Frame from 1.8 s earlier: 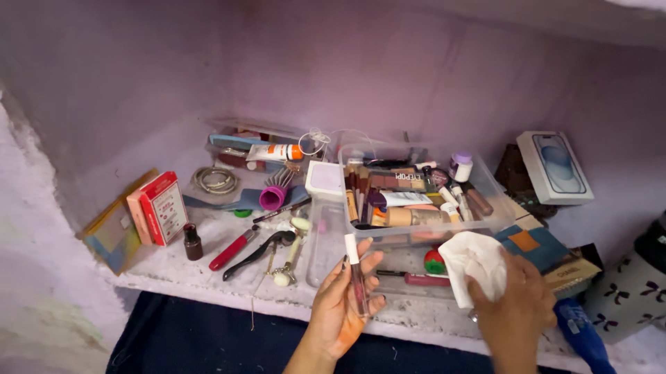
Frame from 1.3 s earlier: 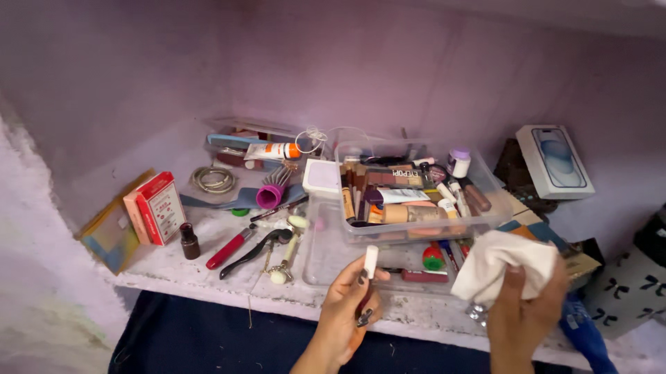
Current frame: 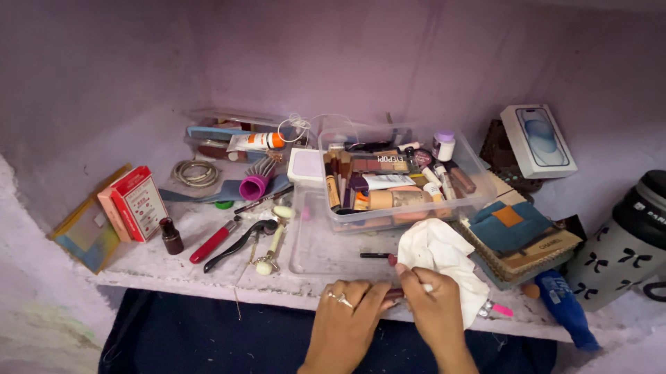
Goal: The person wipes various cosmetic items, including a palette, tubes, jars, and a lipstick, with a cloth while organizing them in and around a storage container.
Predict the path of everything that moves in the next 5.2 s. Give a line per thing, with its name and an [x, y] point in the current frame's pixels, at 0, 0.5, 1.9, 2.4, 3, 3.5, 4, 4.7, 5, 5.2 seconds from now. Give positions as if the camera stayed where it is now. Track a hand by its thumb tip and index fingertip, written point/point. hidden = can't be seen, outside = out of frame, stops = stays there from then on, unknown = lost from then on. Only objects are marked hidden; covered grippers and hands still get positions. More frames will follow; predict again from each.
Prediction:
dark red lip gloss tube: [391, 294] [388, 296] [328, 293] [328, 296] [331, 290] [261, 259] [265, 261] [349, 283] [357, 289] [370, 296]
white lip gloss cap with pink wand: [421, 289] [422, 295] [497, 303] [494, 309] [462, 322] [410, 338] [412, 344] [475, 329] [459, 327] [422, 317]
left hand: [389, 305]/[385, 283] [372, 312]/[374, 295] [301, 274]/[320, 291] [305, 273]/[327, 290] [305, 270]/[326, 284] [281, 234]/[293, 266] [287, 234]/[298, 268] [317, 257]/[326, 275] [324, 265]/[335, 278] [343, 270]/[348, 280]
right hand: [400, 269]/[401, 294] [406, 278]/[408, 306] [514, 309]/[510, 303] [511, 315]/[509, 301] [461, 335]/[464, 318] [407, 339]/[408, 321] [404, 343]/[404, 326] [463, 332]/[471, 320] [446, 327]/[454, 309] [419, 327]/[421, 315]

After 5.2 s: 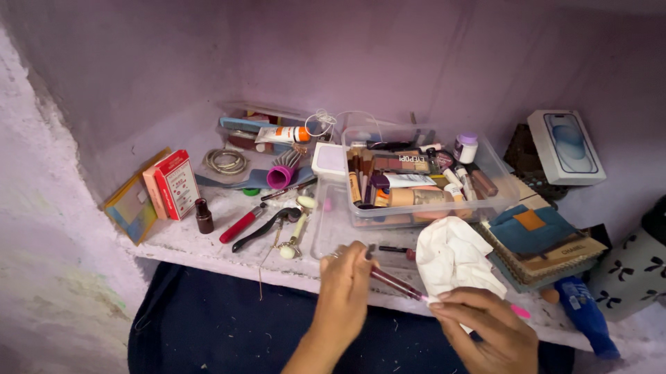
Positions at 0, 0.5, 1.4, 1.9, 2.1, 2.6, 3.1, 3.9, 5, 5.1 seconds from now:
white cloth: [456, 260] [456, 260] [456, 260] [456, 260] [456, 260] [456, 260] [456, 260] [456, 260] [361, 296] [357, 318]
dark red lip gloss tube: [391, 282] [406, 281] [409, 291] [400, 288] [408, 301] [396, 283] [401, 293] [472, 190] [479, 191] [479, 191]
white lip gloss cap with pink wand: [441, 305] [443, 298] [445, 299] [439, 298] [437, 311] [433, 296] [440, 306] [462, 174] [470, 175] [470, 175]
left hand: [367, 255]/[370, 265] [396, 295]/[398, 260] [397, 291]/[403, 282] [385, 280]/[392, 284] [397, 296]/[400, 296] [380, 274]/[388, 280] [384, 286]/[392, 285] [325, 252]/[358, 252] [274, 227]/[325, 179] [265, 225]/[318, 174]
right hand: [438, 315]/[441, 303] [444, 303]/[439, 287] [441, 303]/[439, 293] [440, 297]/[435, 299] [438, 292]/[432, 294] [424, 307]/[427, 289] [427, 309]/[425, 292] [487, 174]/[492, 170] [360, 296]/[364, 279] [354, 313]/[353, 298]

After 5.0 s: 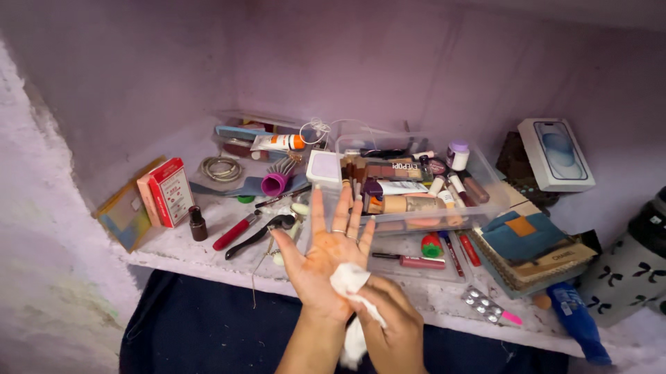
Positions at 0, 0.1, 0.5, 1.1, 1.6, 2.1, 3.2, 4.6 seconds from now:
white cloth: [355, 301] [351, 324] [383, 301] [378, 307] [371, 308] [352, 321] [366, 310] [467, 278]
left hand: [269, 232]/[320, 186] [260, 231]/[312, 181] [269, 237]/[323, 182] [271, 244]/[314, 192] [268, 245]/[311, 192] [243, 256]/[285, 197] [266, 255]/[309, 200] [377, 256]/[378, 227]
right hand: [353, 301]/[357, 284] [348, 319]/[347, 304] [379, 291]/[383, 273] [367, 299]/[370, 288] [364, 295]/[370, 286] [342, 316]/[346, 303] [365, 299]/[367, 290] [439, 246]/[453, 238]

